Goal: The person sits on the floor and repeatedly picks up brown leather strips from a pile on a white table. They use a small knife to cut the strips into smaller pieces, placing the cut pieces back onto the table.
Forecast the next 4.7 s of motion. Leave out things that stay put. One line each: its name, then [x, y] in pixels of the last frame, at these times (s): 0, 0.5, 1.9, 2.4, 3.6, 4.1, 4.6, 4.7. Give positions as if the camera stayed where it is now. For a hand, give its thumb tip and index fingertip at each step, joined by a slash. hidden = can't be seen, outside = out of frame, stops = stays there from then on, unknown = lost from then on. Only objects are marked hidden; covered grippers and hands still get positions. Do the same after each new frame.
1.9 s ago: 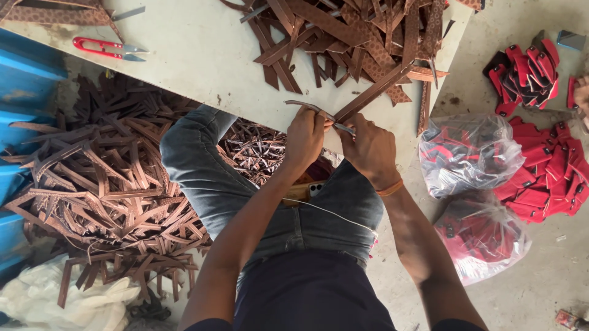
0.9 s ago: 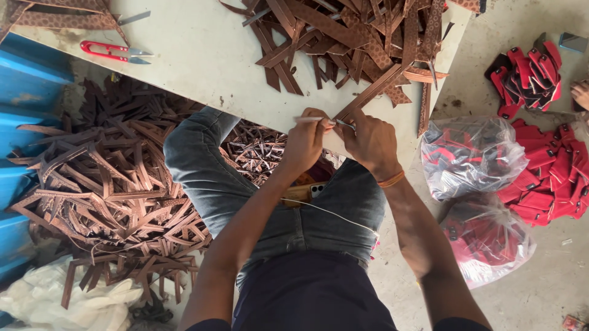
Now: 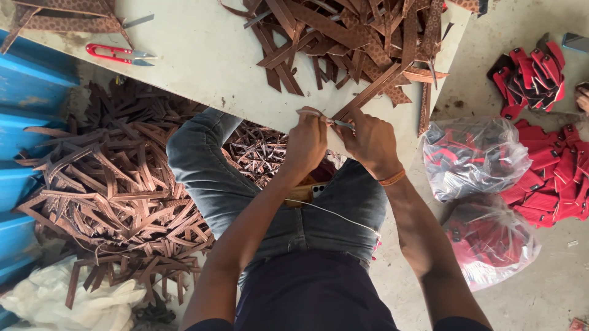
small red-handled thread snips: [344, 124] [342, 125] [317, 192] [432, 119] [395, 135] [427, 152] [369, 147] [370, 150]
brown V-shaped leather strap: [360, 99] [359, 100] [307, 167] hidden hidden hidden hidden hidden
brown V-shaped leather strap: hidden hidden hidden hidden [278, 111] [336, 115] [362, 118] [360, 120]
left hand: [323, 122]/[319, 120] [323, 122]/[315, 112] [290, 165]/[294, 170] [161, 188]/[169, 182] [289, 125]/[289, 117] [332, 122]/[330, 113] [348, 121]/[362, 110] [345, 124]/[356, 114]
right hand: [341, 127]/[346, 118] [340, 129]/[346, 117] [313, 195]/[311, 181] [414, 114]/[418, 113] [381, 126]/[377, 125] [420, 147]/[419, 142] [361, 149]/[368, 146] [365, 148]/[370, 145]

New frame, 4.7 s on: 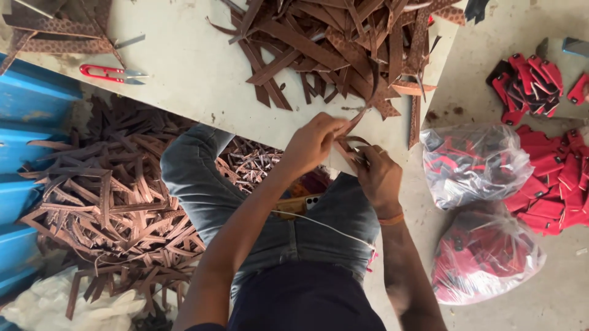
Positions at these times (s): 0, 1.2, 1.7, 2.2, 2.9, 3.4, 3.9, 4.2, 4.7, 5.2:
small red-handled thread snips: [361, 156] [374, 149] [351, 145] [342, 143] [343, 142] [345, 139] [346, 140] [341, 139] [338, 138] [335, 138]
brown V-shaped leather strap: [350, 127] [344, 115] [344, 112] [344, 113] [346, 110] [345, 109] [339, 110] [339, 110] [343, 108] [337, 110]
left hand: [335, 132]/[346, 121] [332, 140]/[335, 135] [329, 139]/[334, 132] [336, 143]/[335, 139] [330, 134]/[332, 132] [327, 130]/[329, 128] [322, 135]/[325, 132] [318, 131]/[321, 131] [319, 129]/[323, 132] [315, 133]/[316, 132]
right hand: [355, 154]/[360, 151] [357, 149]/[369, 135] [348, 147]/[352, 139] [346, 145]/[351, 144] [345, 145]/[350, 142] [345, 142]/[352, 137] [346, 141]/[349, 136] [342, 143]/[347, 137] [336, 142]/[347, 139] [334, 141]/[345, 137]

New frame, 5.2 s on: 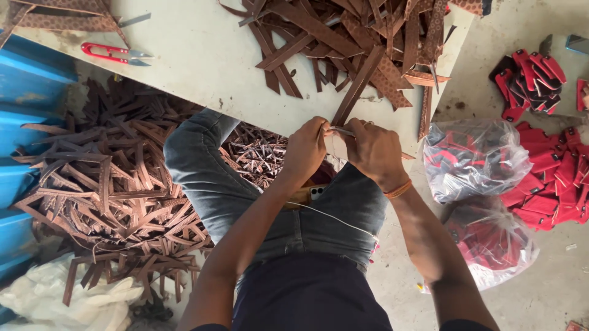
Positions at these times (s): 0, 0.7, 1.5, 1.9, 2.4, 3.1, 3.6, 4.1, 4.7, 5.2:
small red-handled thread snips: [344, 131] [341, 129] [326, 175] [364, 148] [374, 145] [425, 174] [376, 132] [364, 140] [360, 142] [352, 139]
brown V-shaped leather strap: [348, 103] [349, 101] [301, 149] hidden hidden hidden hidden hidden hidden hidden
brown V-shaped leather strap: hidden hidden hidden hidden outside [352, 118] [353, 109] stops
left hand: [323, 126]/[323, 125] [320, 122]/[321, 128] [292, 162]/[296, 161] [187, 169]/[196, 161] [286, 28]/[290, 16] [352, 123]/[348, 119] [346, 140]/[343, 125] [345, 141]/[346, 127] [340, 133]/[341, 129] [340, 141]/[342, 133]
right hand: [343, 135]/[355, 131] [342, 134]/[350, 131] [327, 173]/[322, 162] [354, 141]/[351, 141] [362, 139]/[356, 140] [414, 167]/[418, 163] [375, 135]/[378, 128] [355, 143]/[355, 140] [358, 145]/[361, 136] [354, 139]/[355, 137]

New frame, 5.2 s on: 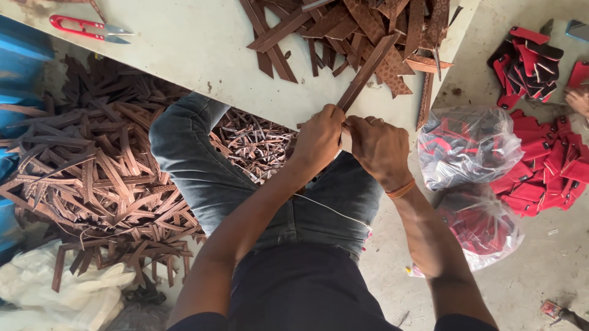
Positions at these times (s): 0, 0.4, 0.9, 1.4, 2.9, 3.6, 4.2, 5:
left hand: [335, 127]/[338, 119] [333, 117]/[334, 113] [333, 135]/[339, 120] [330, 127]/[333, 117] [326, 115]/[329, 113] [321, 118]/[325, 110] [319, 113]/[322, 112] [317, 121]/[319, 114]

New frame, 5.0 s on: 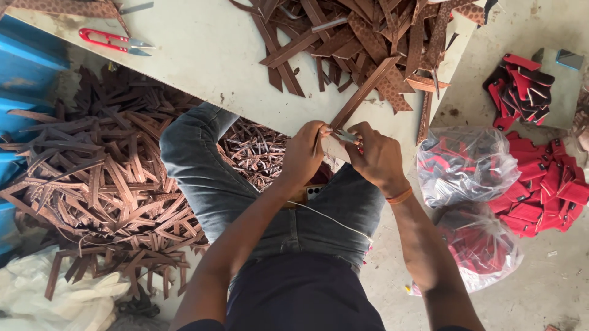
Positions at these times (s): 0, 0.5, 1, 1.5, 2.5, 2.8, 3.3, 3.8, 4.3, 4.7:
small red-handled thread snips: [348, 138] [343, 136] [342, 135] [342, 134] [328, 178] [300, 201] [439, 116] [418, 130] [397, 145] [379, 157]
brown V-shaped leather strap: [350, 107] [351, 107] [351, 108] [350, 109] [318, 155] [282, 164] hidden hidden hidden hidden
brown V-shaped leather strap: hidden hidden hidden hidden hidden hidden hidden [486, 117] [354, 146] [352, 114]
left hand: [321, 132]/[323, 126] [320, 117]/[322, 127] [319, 118]/[321, 126] [317, 126]/[321, 128] [263, 145]/[261, 141] [275, 175]/[284, 183] [211, 171]/[220, 168] [317, 183]/[324, 182] [353, 142]/[353, 141] [350, 131]/[343, 124]
right hand: [347, 140]/[354, 131] [341, 141]/[350, 133] [344, 139]/[353, 136] [342, 136]/[349, 133] [325, 178]/[329, 163] [304, 205]/[295, 184] [427, 105]/[434, 107] [466, 134]/[474, 135] [389, 172]/[397, 159] [372, 152]/[378, 140]

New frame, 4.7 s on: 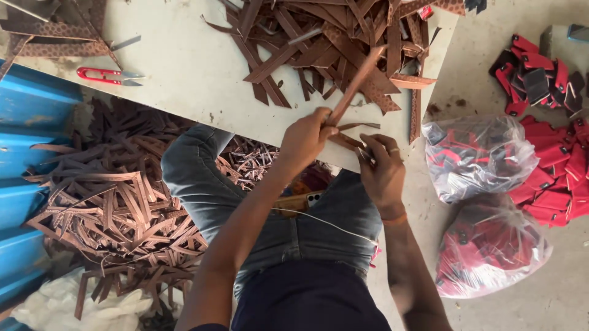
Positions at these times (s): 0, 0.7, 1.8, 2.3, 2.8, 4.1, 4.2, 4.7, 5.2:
small red-handled thread snips: [366, 155] [360, 138] [353, 143] [347, 135] [349, 135] [344, 132] stops
brown V-shaped leather strap: [337, 115] [346, 109] [351, 110] [350, 105] [351, 104] [351, 102] stops
left hand: [337, 131]/[331, 125] [336, 134]/[334, 122] [329, 131]/[331, 125] [330, 133]/[332, 126] [330, 129]/[329, 123] [326, 123]/[327, 123] [323, 119]/[325, 123] [322, 129]/[325, 124] [319, 115]/[323, 123]
right hand: [359, 151]/[364, 138] [345, 137]/[348, 132] [348, 146]/[356, 137] [344, 137]/[349, 134] [349, 138]/[355, 130] [345, 136]/[353, 133] [346, 136]/[353, 135] [341, 133]/[351, 128] [342, 135]/[348, 126]

